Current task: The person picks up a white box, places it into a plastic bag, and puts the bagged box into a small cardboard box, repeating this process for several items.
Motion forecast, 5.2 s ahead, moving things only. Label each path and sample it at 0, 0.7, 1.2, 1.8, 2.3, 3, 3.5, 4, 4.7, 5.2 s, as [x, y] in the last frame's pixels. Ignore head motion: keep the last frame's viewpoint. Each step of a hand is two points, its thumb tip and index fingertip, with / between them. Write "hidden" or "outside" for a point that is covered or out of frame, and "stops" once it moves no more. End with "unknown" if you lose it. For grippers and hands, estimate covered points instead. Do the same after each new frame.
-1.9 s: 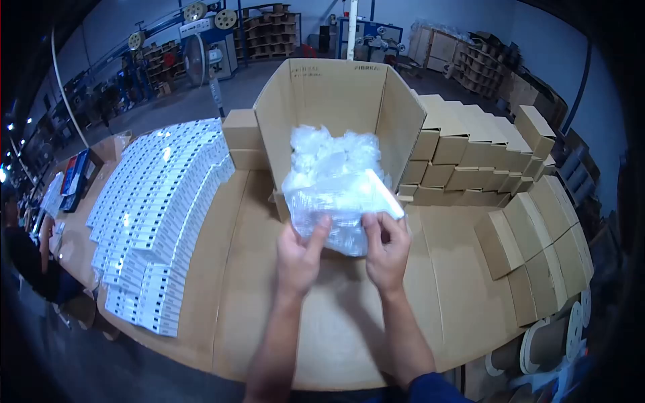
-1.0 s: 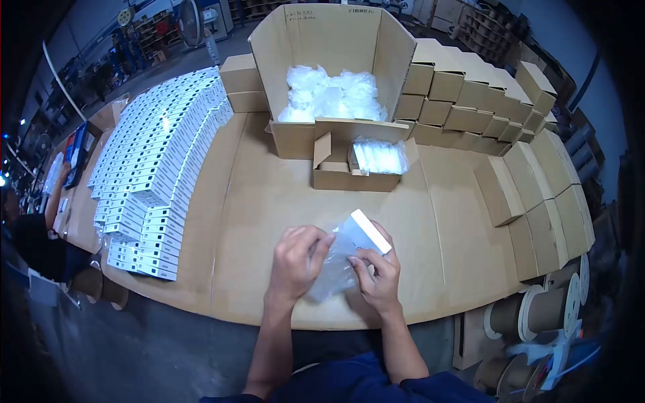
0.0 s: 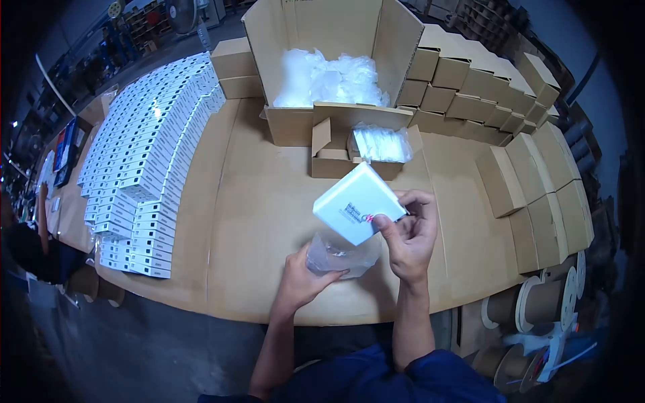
white box with logo: [358, 204] [344, 224] [330, 226] [338, 236] [340, 224] [334, 227] [337, 230] [338, 219] [373, 128] [352, 135]
clear plastic bag: [343, 256] [336, 258] [328, 254] [335, 234] [334, 216] [333, 222] [333, 227] [336, 219] [373, 129] [351, 135]
left hand: [343, 270]/[332, 246] [333, 257]/[328, 237] [304, 237]/[314, 228] [296, 224]/[319, 212] [305, 211]/[313, 192] [307, 213]/[320, 215] [310, 218]/[319, 206] [333, 229]/[330, 208] [352, 187]/[353, 161] [335, 197]/[348, 175]
right hand: [379, 217]/[402, 196] [359, 206]/[363, 200] [359, 232]/[353, 220] [367, 222]/[364, 219] [345, 234]/[353, 208] [367, 229]/[358, 217] [348, 241]/[346, 223] [357, 232]/[357, 219] [387, 146]/[394, 136] [354, 148]/[361, 144]

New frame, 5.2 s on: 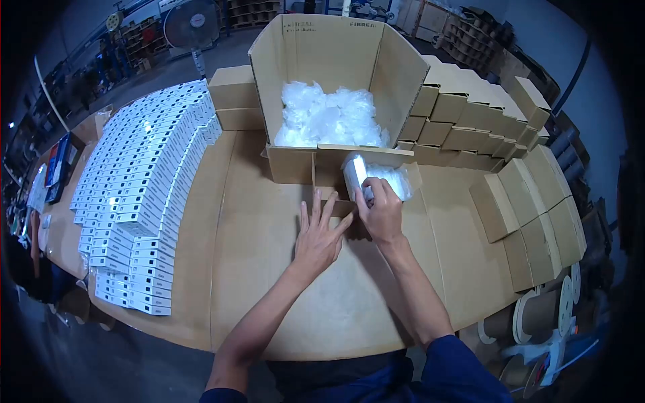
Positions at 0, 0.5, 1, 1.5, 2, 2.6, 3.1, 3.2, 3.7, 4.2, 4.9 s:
white box with logo: hidden hidden [129, 227] [129, 227] [132, 231] [217, 198] [376, 90] [371, 89] [368, 80] [373, 100] [365, 243]
clear plastic bag: hidden hidden hidden hidden hidden hidden hidden [335, 114] [336, 90] [348, 121] [333, 273]
left hand: [338, 237]/[351, 215] [335, 238]/[348, 218] [334, 235]/[354, 208] [175, 254]/[165, 233] [133, 241]/[122, 221] [206, 235]/[209, 214] [318, 119]/[320, 107] [320, 116]/[319, 108] [303, 76]/[304, 75] [335, 94]/[339, 92] [307, 275]/[327, 274]
right hand: [358, 190]/[365, 186] [355, 190]/[360, 191] [385, 174]/[377, 176] [206, 225]/[186, 196] [160, 226]/[133, 184] [222, 204]/[210, 187] [369, 108]/[360, 100] [361, 107]/[358, 93] [359, 84]/[358, 92] [372, 110]/[363, 126] [364, 264]/[353, 272]

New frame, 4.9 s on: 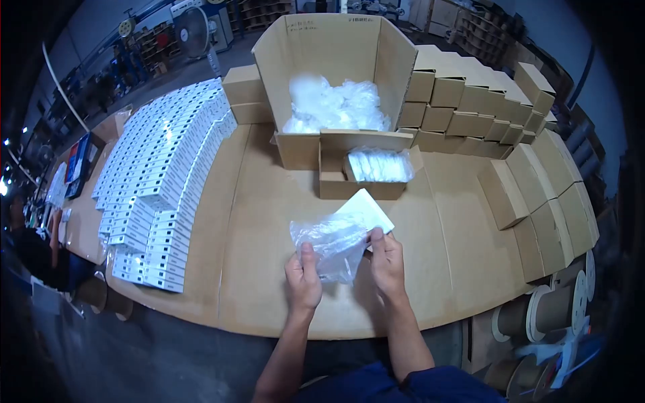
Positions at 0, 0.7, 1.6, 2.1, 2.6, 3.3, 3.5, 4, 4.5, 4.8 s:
white box with logo: [363, 218] [386, 247] [367, 245] [347, 246] [336, 254] [323, 255] [327, 260] [328, 262] [329, 267] [328, 262]
clear plastic bag: [331, 245] [324, 280] [335, 280] [332, 280] [330, 284] [322, 274] [325, 271] [325, 261] [327, 265] [326, 260]
left hand: [305, 244]/[326, 246] [338, 298]/[328, 278] [341, 299]/[334, 283] [335, 293]/[325, 275] [327, 281]/[326, 262] [295, 266]/[307, 254] [296, 266]/[306, 251] [298, 263]/[309, 245] [310, 260]/[323, 260] [302, 255]/[317, 259]
right hand: [361, 236]/[352, 245] [389, 260]/[388, 248] [378, 256]/[372, 254] [358, 260]/[347, 250] [369, 234]/[333, 238] [349, 262]/[347, 258] [354, 261]/[352, 257] [354, 255]/[353, 240] [346, 265]/[342, 258] [344, 279]/[336, 267]

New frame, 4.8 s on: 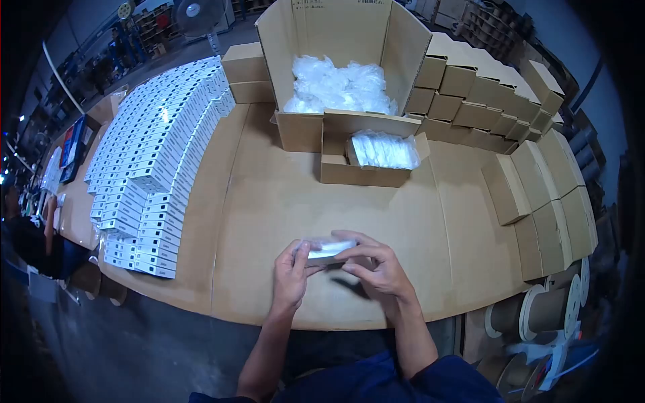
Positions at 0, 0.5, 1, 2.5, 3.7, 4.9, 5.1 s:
white box with logo: [330, 251] [330, 254] [321, 238] [354, 147] stops
clear plastic bag: [329, 249] [326, 252] [319, 238] [353, 147] stops
white box with logo: hidden hidden hidden [149, 176] [143, 186] [351, 84] [363, 67]
left hand: [301, 242]/[317, 246] [301, 246]/[301, 225] [313, 247]/[316, 232] [297, 190]/[303, 156] [142, 195]/[133, 175] [313, 89]/[315, 80] [325, 94]/[330, 88]
right hand: [345, 269]/[338, 256] [340, 264]/[337, 248] [350, 250]/[348, 239] [352, 162]/[358, 158] [168, 177]/[145, 154] [360, 84]/[347, 85] [360, 67]/[352, 68]

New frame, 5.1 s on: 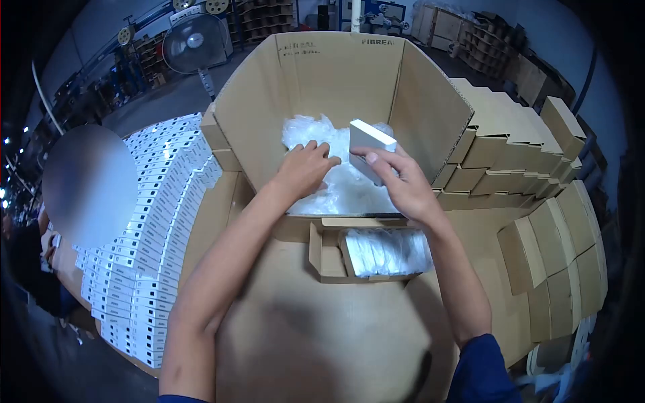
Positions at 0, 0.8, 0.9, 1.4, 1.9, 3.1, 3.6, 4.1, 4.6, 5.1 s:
white box with logo: [372, 150] [355, 280] [352, 296] [335, 367] [363, 361] [383, 359] [403, 346] [378, 387] [366, 390] [347, 379]
clear plastic bag: hidden [350, 151] [360, 182] [351, 339] [332, 380] [330, 369] [328, 378] [336, 394] [335, 389] [329, 390]
left hand: [323, 175]/[329, 167] [290, 114]/[306, 120] [292, 159]/[289, 117] [334, 344]/[326, 325] [302, 383]/[291, 375] [252, 357]/[245, 332] [335, 390]/[322, 371] outside/[332, 385] [342, 402]/[329, 381] [334, 402]/[320, 370]
right hand: [369, 158]/[357, 154] [395, 135]/[376, 155] [406, 173]/[376, 186] [381, 341]/[345, 337] [349, 385]/[350, 377] [369, 380]/[369, 378] [401, 366]/[416, 346] [384, 396]/[404, 392] [379, 395]/[376, 401] [371, 387]/[357, 394]

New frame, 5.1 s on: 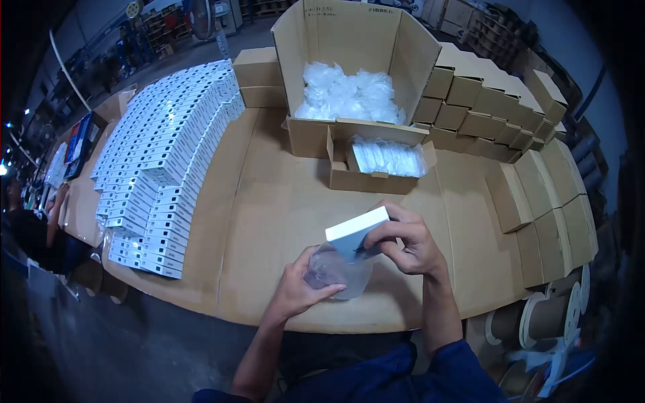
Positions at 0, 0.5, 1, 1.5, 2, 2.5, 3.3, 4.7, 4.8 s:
white box with logo: [358, 235] [334, 242] [327, 237] [328, 250] [333, 259] [332, 267] [331, 260] [350, 165] [359, 146]
clear plastic bag: [339, 271] [333, 270] [326, 264] [326, 250] [331, 258] [332, 263] [330, 257] [349, 164] [359, 144]
left hand: [343, 287]/[331, 248] [314, 255]/[323, 245] [299, 248]/[309, 236] [294, 245]/[310, 229] [318, 253]/[320, 242] [307, 248]/[313, 244] [306, 247]/[316, 251] [313, 210]/[310, 173] [312, 201]/[320, 164]
right hand: [380, 244]/[369, 244] [359, 247]/[339, 235] [356, 248]/[355, 243] [358, 248]/[357, 246] [353, 249]/[355, 248] [334, 271]/[339, 250] [343, 277]/[339, 263] [372, 185]/[377, 179] [375, 167]/[381, 164]

